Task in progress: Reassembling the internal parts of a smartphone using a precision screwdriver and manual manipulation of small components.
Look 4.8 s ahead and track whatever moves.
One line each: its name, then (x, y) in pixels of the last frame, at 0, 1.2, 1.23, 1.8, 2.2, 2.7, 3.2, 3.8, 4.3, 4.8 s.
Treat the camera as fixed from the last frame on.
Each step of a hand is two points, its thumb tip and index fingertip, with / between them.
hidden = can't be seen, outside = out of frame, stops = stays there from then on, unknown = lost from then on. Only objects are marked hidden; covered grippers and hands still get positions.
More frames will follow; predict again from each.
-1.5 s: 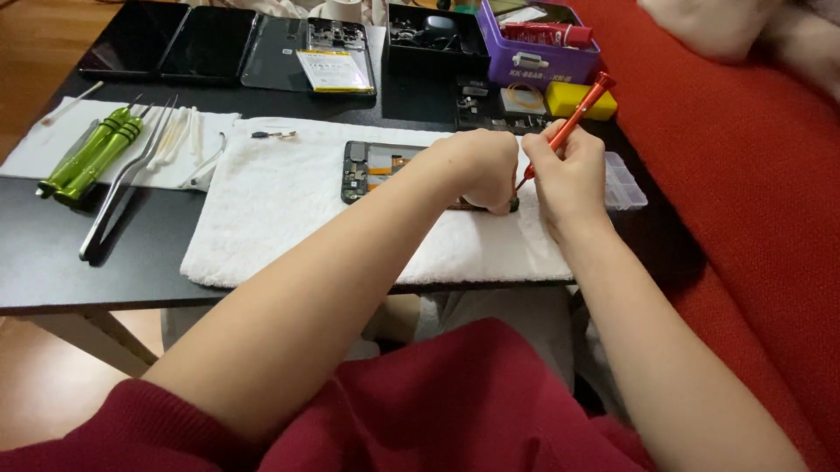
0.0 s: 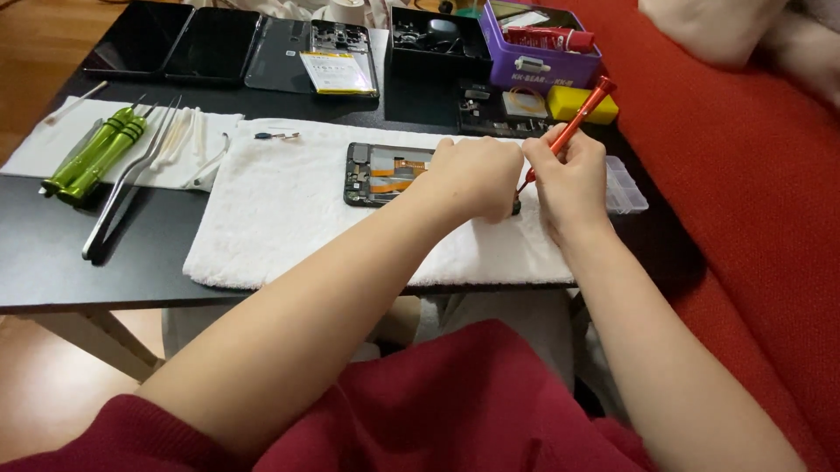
left hand: (499, 204)/(506, 189) (497, 198)/(508, 182) (498, 198)/(509, 182) (504, 182)/(514, 183) (507, 187)/(518, 181) (503, 205)/(510, 182) (503, 196)/(510, 186) (508, 189)/(515, 185) (503, 205)/(512, 183) (509, 192)/(515, 185)

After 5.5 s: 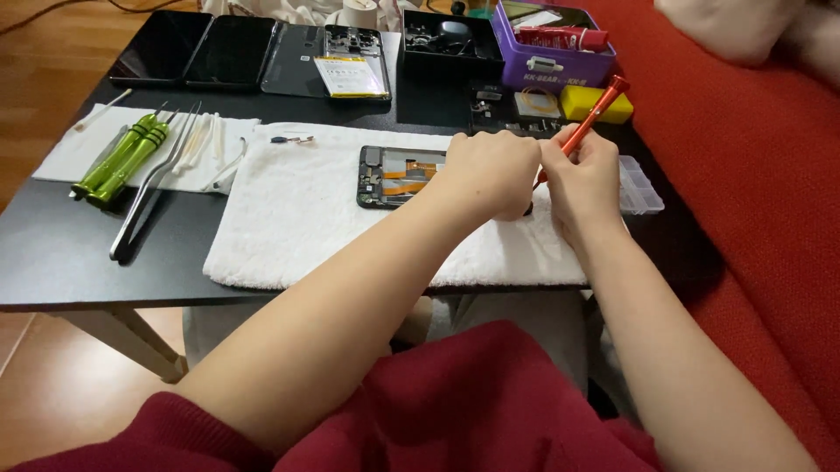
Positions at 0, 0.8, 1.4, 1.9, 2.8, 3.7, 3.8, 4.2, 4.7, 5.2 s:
left hand: (518, 189)/(525, 179) (512, 194)/(528, 177) (518, 204)/(530, 172) (510, 202)/(526, 178) (516, 210)/(519, 190) (516, 209)/(520, 186) (516, 207)/(520, 185) (517, 212)/(524, 188) (518, 214)/(528, 188) (512, 217)/(527, 193)

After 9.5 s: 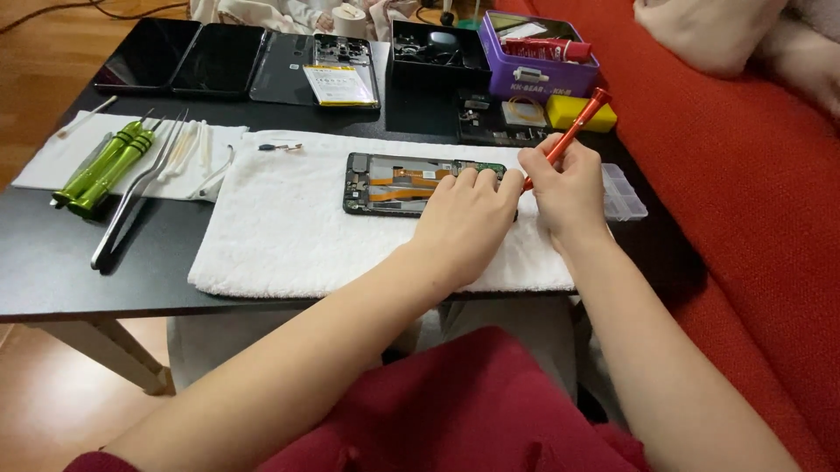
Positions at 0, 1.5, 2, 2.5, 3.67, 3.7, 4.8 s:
left hand: (494, 214)/(499, 201) (494, 215)/(507, 197) (496, 218)/(501, 199) (490, 217)/(501, 198) (488, 215)/(495, 197) (487, 214)/(495, 196) (450, 196)/(464, 189)

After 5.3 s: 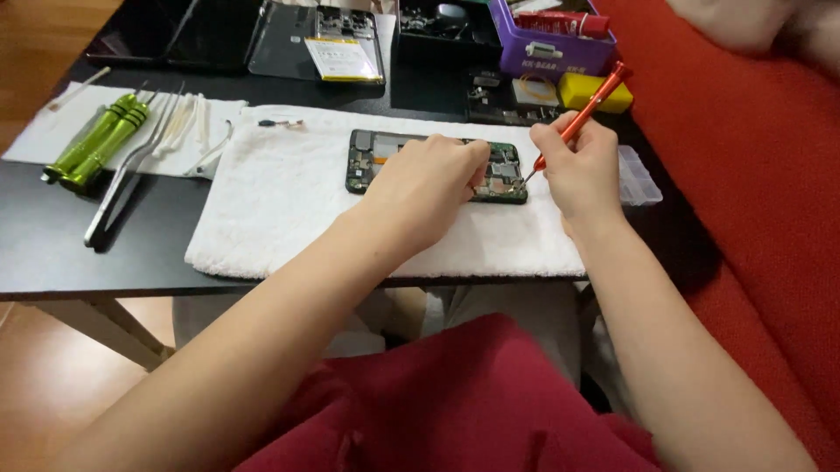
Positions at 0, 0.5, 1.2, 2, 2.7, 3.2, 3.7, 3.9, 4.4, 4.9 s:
red precision screwdriver: (575, 125) (562, 126) (566, 128) (565, 131) (552, 156) (528, 151) stops
left hand: (460, 188)/(470, 183) (478, 196)/(483, 182) (483, 193)/(494, 189) (457, 183)/(477, 174) (364, 406)/(392, 369) (484, 447)/(508, 364) unknown
right hand: (534, 129)/(542, 145) (518, 126)/(526, 147) (518, 128)/(527, 148) (520, 134)/(537, 155) (519, 167)/(538, 189) (483, 207)/(479, 164) (312, 233)/(319, 131) (91, 234)/(109, 136) (116, 270)/(144, 167) (525, 197)/(519, 187)

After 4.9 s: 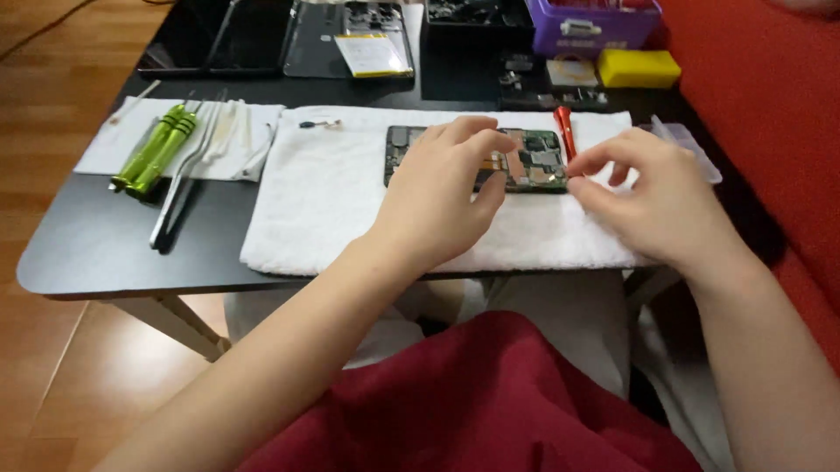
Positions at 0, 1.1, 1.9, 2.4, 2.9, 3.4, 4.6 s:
left hand: (496, 176)/(511, 150) (520, 192)/(535, 183) (535, 184)/(538, 181) (534, 182)/(532, 179) (495, 181)/(490, 181) (451, 185)/(449, 184) (443, 184)/(440, 181)
right hand: (578, 186)/(572, 176) (560, 184)/(561, 180) (552, 185)/(557, 181) (544, 189)/(548, 180) (558, 181)/(563, 184) (565, 181)/(567, 188) (460, 179)/(466, 177)

